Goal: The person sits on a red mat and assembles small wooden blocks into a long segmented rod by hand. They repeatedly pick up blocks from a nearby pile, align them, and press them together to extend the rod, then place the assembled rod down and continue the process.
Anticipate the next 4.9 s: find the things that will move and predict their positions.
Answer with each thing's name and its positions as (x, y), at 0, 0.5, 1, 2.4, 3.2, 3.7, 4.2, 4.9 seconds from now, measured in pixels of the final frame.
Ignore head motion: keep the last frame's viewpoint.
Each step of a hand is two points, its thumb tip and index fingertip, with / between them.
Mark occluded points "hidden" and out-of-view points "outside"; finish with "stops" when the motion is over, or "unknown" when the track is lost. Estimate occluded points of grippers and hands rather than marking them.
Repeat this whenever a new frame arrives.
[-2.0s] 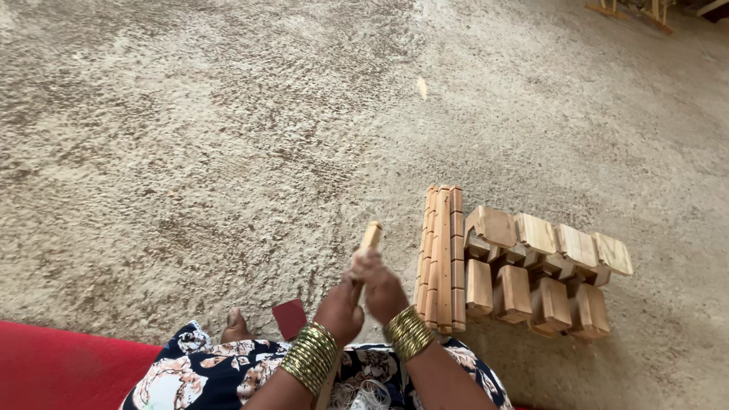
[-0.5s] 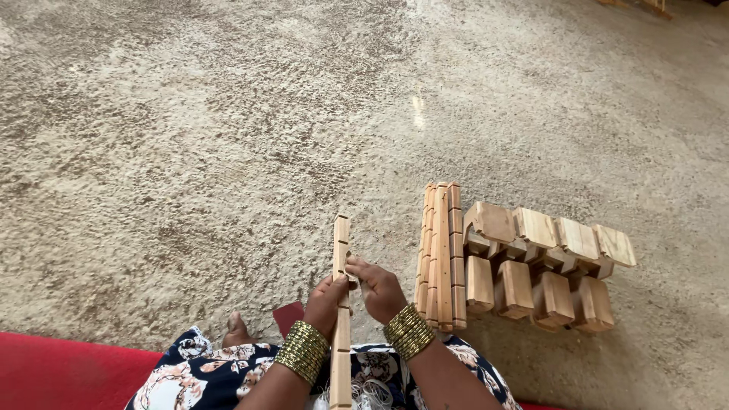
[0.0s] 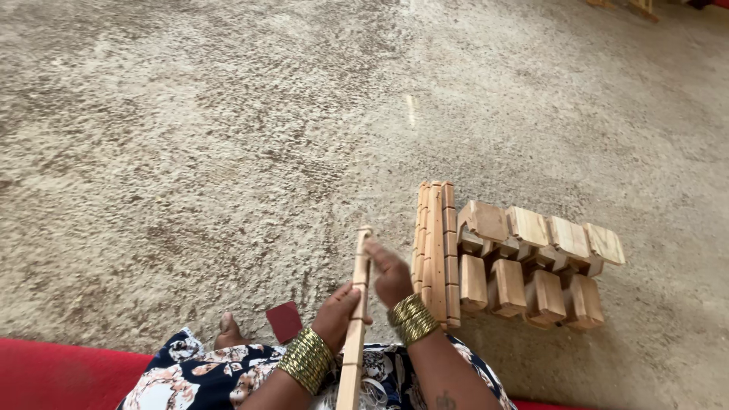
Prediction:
long grooved wooden stick: (357, 313) (365, 317) (345, 311) (345, 316) (360, 318) (333, 310) stops
small dark red sandpaper piece: (366, 241) (383, 242) (352, 259) (352, 255) (374, 241) (334, 271) (347, 258) (351, 255)
left hand: (356, 293)/(363, 286) (363, 299)/(371, 311) (345, 285)/(358, 299) (357, 314)/(359, 297) (362, 323)/(367, 287) (337, 283)/(346, 274) (345, 279)/(345, 273) (344, 287)/(346, 265)
right hand: (375, 258)/(364, 250) (394, 250)/(381, 242) (365, 260)/(354, 265) (362, 264)/(352, 259) (387, 251)/(373, 248) (353, 277)/(336, 271) (362, 266)/(348, 266) (366, 261)/(351, 259)

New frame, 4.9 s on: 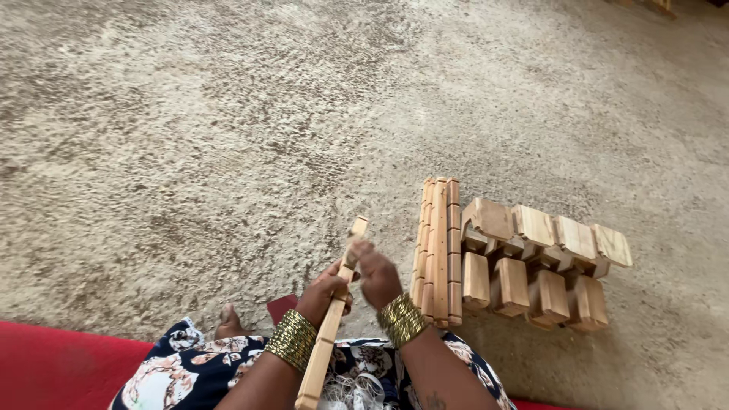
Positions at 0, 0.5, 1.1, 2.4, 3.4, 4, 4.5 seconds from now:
long grooved wooden stick: (337, 303) (336, 306) (310, 286) (309, 257) (312, 241) stops
small dark red sandpaper piece: (353, 249) (368, 240) (362, 245) hidden (332, 323) (331, 295) (327, 284)
left hand: (345, 281)/(348, 259) (346, 293)/(355, 264) (331, 263)/(353, 252) (312, 270)/(322, 267) (302, 251)/(323, 253) (305, 244)/(325, 248) (305, 242)/(326, 253)
right hand: (367, 257)/(353, 253) (377, 247)/(364, 249) (367, 253)/(361, 246) (347, 343)/(339, 320) (347, 329)/(332, 314) (348, 304)/(333, 291) (344, 292)/(337, 292)

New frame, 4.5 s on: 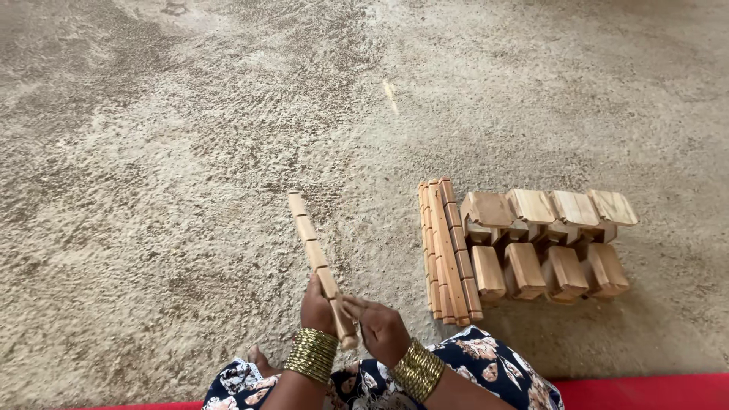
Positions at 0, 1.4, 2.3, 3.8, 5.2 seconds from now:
long grooved wooden stick: (321, 266) (333, 268) (348, 274) (339, 282) (337, 284)
small dark red sandpaper piece: (343, 309) (343, 307) (353, 295) (338, 323) (341, 300)
left hand: (314, 274)/(337, 279) (325, 276)/(344, 276) (345, 280)/(362, 285) (323, 273)/(344, 281) (328, 277)/(346, 283)
right hand: (361, 313)/(354, 315) (361, 313)/(346, 309) (366, 298)/(355, 299) (357, 331)/(345, 333) (357, 309)/(345, 311)

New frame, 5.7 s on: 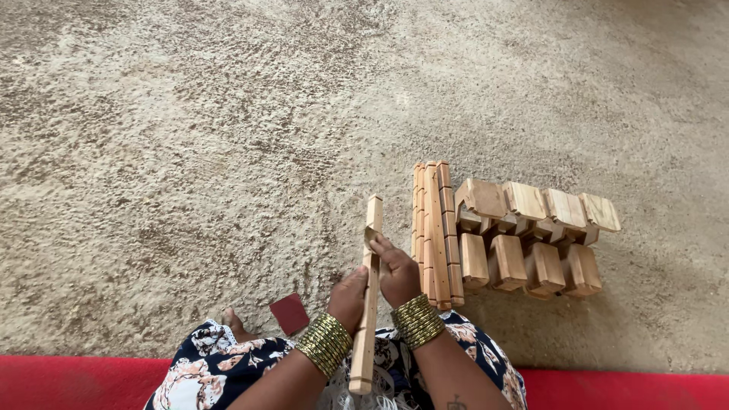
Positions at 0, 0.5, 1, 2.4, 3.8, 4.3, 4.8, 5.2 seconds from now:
long grooved wooden stick: (369, 289) (353, 272) (362, 280) (392, 304) (336, 261) (320, 252) (361, 266) (316, 248)
small dark red sandpaper piece: (371, 239) (354, 247) (368, 241) (423, 219) (341, 272) (331, 278) (364, 249) (333, 280)
left hand: (361, 267)/(376, 280) (345, 260)/(361, 269) (357, 264)/(370, 279) (384, 292)/(397, 310) (333, 245)/(347, 253) (315, 239)/(327, 244) (354, 261)/(369, 264) (307, 239)/(317, 238)
right hand: (379, 257)/(374, 259) (367, 269)/(356, 262) (378, 261)/(367, 259) (434, 218)/(428, 208) (356, 274)/(341, 271) (352, 290)/(335, 279) (372, 258)/(365, 243) (346, 283)/(337, 278)

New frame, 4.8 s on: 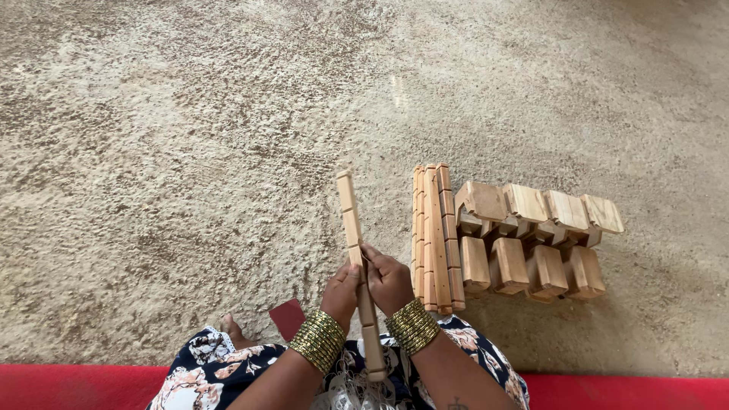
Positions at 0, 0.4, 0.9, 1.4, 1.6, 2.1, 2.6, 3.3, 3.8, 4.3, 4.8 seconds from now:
long grooved wooden stick: (360, 271) (314, 253) (349, 277) (342, 271) (360, 282) (328, 259) (337, 263) (344, 273) (347, 275) (340, 274) (334, 272)
small dark red sandpaper piece: (362, 254) (331, 286) (352, 263) (342, 264) (359, 247) (339, 274) (342, 267) (343, 263) (373, 250) (339, 265) (332, 271)
left hand: (353, 267)/(368, 269) (305, 245)/(316, 244) (348, 268)/(355, 262) (335, 263)/(343, 261) (357, 273)/(360, 265) (324, 258)/(331, 255) (328, 258)/(340, 256) (338, 258)/(352, 255) (335, 257)/(348, 257) (329, 259)/(343, 258) (323, 254)/(336, 257)
right hand: (371, 263)/(364, 248) (344, 289)/(335, 285) (363, 270)/(360, 280) (359, 273)/(351, 277) (369, 256)/(361, 248) (350, 278)/(339, 277) (352, 273)/(349, 285) (349, 271)/(345, 267) (383, 252)/(377, 248) (346, 274)/(341, 263) (338, 282)/(333, 276)

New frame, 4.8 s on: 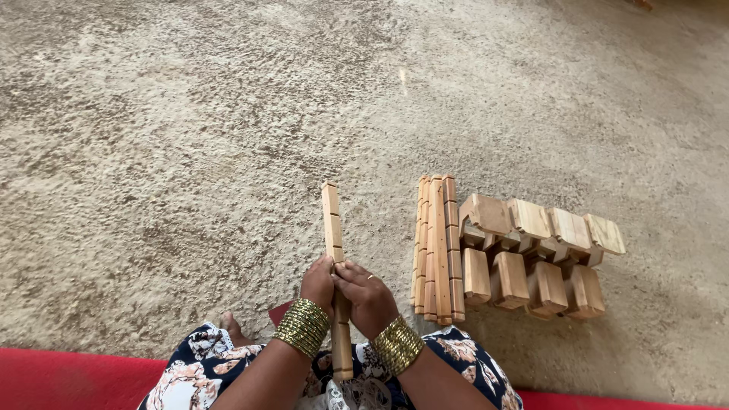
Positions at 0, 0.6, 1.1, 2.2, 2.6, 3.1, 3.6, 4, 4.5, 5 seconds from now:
long grooved wooden stick: (337, 276) (334, 273) (345, 277) (352, 283) (318, 258) (354, 287) (338, 275) (345, 282) (350, 284) (324, 264)
small dark red sandpaper piece: (336, 273) (336, 274) (345, 267) (360, 255) (330, 290) (357, 257) (339, 270) (346, 265) (351, 266) (330, 282)
left hand: (327, 256)/(340, 261) (325, 254)/(342, 255) (342, 263)/(347, 247) (346, 263)/(361, 267) (306, 241)/(324, 252) (343, 265)/(358, 269) (334, 255)/(347, 265) (341, 258)/(356, 270) (345, 261)/(359, 274) (318, 249)/(330, 260)
right hand: (341, 285)/(337, 278) (344, 288)/(336, 278) (360, 267)/(350, 263) (368, 257)/(361, 254) (342, 292)/(332, 286) (363, 263)/(353, 260) (346, 269)/(337, 271) (354, 264)/(347, 265) (353, 268)/(349, 265) (343, 283)/(333, 288)

